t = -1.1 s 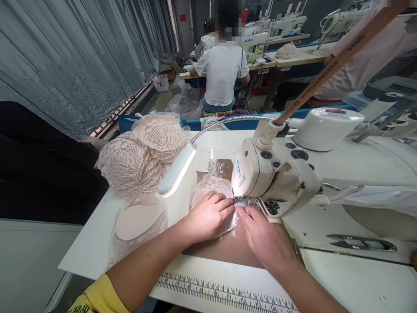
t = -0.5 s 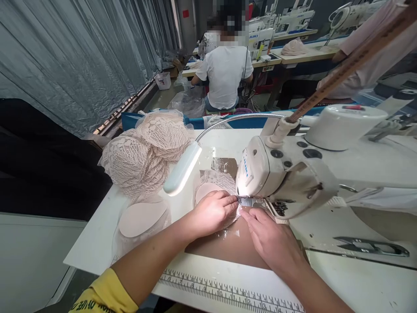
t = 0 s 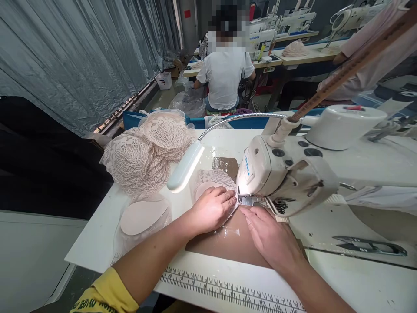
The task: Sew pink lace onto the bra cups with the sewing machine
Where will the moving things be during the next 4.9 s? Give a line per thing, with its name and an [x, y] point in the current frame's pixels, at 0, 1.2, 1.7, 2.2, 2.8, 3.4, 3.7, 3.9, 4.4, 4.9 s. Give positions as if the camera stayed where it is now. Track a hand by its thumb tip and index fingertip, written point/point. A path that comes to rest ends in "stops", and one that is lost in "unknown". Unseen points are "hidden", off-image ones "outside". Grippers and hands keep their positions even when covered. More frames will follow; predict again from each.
left hand: [233, 210]/[238, 200] [235, 221]/[233, 220] [233, 229]/[229, 227] [233, 221]/[238, 211] [235, 217]/[235, 210] [234, 219]/[229, 219] [233, 221]/[230, 220] [233, 223]/[233, 221] [234, 223]/[235, 219] [234, 217]/[238, 208]
right hand: [252, 216]/[241, 208] [259, 220]/[242, 207] [254, 225]/[240, 217] [257, 227]/[238, 216] [257, 218]/[241, 207] [256, 223]/[241, 213] stops

